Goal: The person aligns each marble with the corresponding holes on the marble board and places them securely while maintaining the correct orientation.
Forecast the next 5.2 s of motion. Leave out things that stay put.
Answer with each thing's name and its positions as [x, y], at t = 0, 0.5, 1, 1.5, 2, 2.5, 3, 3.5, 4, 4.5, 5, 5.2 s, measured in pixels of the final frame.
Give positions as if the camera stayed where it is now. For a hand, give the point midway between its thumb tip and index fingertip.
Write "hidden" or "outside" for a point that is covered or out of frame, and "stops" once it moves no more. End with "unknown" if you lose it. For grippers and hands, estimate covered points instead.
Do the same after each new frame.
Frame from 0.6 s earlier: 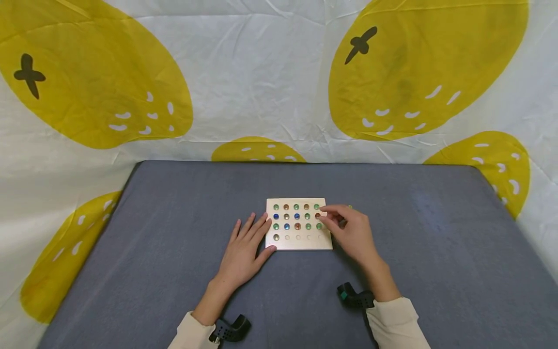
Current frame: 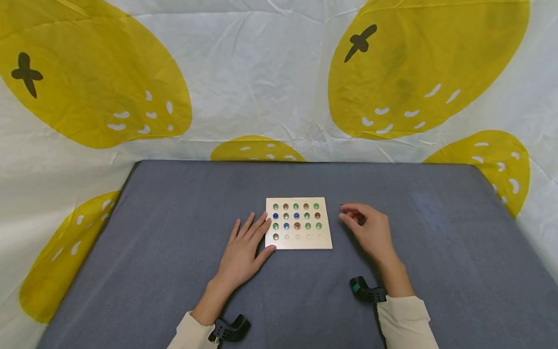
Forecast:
dark blue marble: [345, 215] [345, 215] [345, 215] [345, 216] [345, 217] [344, 217] [345, 217] [345, 215] [341, 214] [330, 215] [317, 221] [311, 223]
right hand: [348, 213] [351, 216] [352, 217] [353, 218] [352, 219] [350, 219] [351, 219] [351, 217] [347, 215] [337, 217] [322, 224] [316, 226]

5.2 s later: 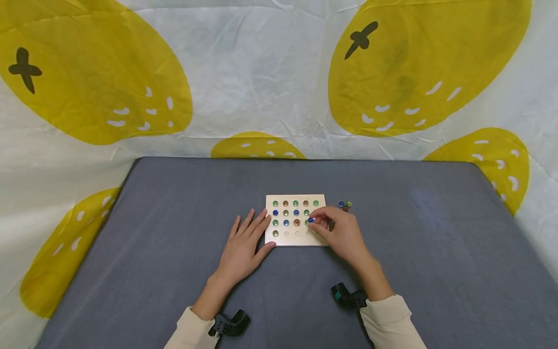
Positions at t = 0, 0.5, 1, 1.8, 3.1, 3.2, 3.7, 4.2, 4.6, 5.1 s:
dark blue marble: [311, 220] [301, 226] [292, 229] [288, 233] stops
right hand: [316, 223] [305, 230] [296, 233] [292, 235] [292, 235] [292, 235] [292, 236] [292, 236] [291, 235] [312, 218]

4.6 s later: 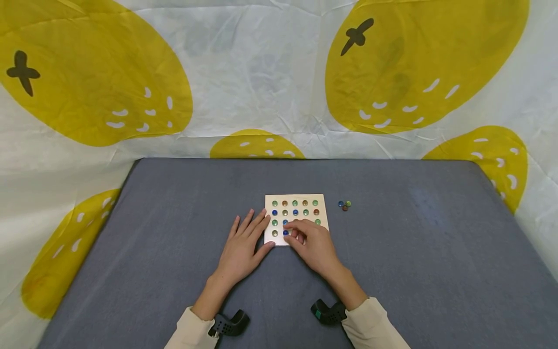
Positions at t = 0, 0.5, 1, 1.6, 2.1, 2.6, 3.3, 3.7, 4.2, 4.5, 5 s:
right hand: [289, 234] [311, 216] [345, 204] [352, 208] [351, 210] stops

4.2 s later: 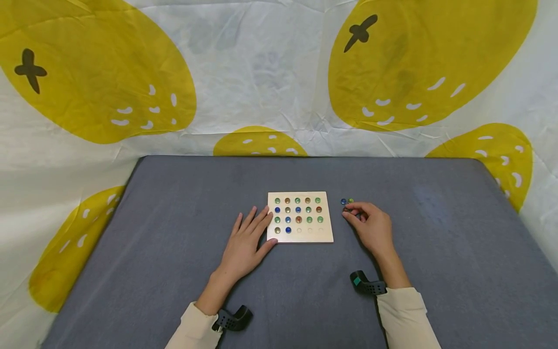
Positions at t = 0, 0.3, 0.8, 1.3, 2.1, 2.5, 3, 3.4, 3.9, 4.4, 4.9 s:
red-brown glass marble: [346, 208] [346, 209] [346, 209] [339, 208] [321, 214] [314, 218] [305, 225] [301, 229] stops
right hand: [351, 211] [352, 211] [352, 210] [344, 209] [327, 216] [318, 221] [310, 228] [305, 231] stops

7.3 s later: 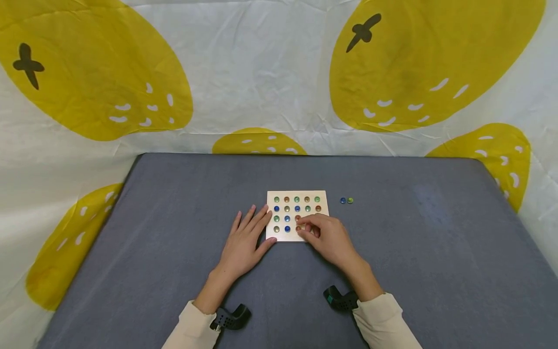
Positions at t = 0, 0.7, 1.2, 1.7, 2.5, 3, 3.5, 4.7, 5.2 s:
light blue glass marble: [343, 201] [343, 201] [343, 201] [343, 201] [341, 204] [341, 204] [340, 205] [333, 207] [325, 213]
right hand: [303, 229] [331, 209] [350, 201] [348, 202] [347, 205] [346, 204] [345, 207] [339, 208] [331, 215]

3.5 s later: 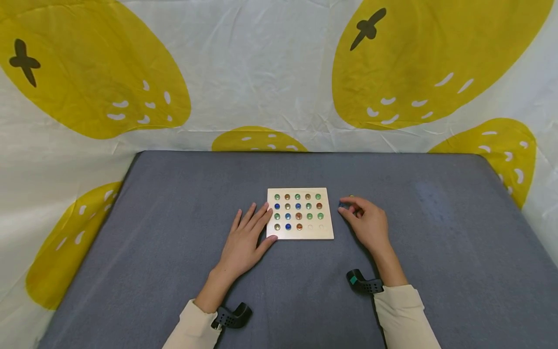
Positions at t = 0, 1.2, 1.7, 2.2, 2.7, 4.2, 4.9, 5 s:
light blue glass marble: [342, 204] [335, 206] [327, 212] [317, 221] [313, 224] hidden [311, 227] [311, 227]
right hand: [347, 205] [341, 207] [332, 214] [323, 225] [319, 227] unknown

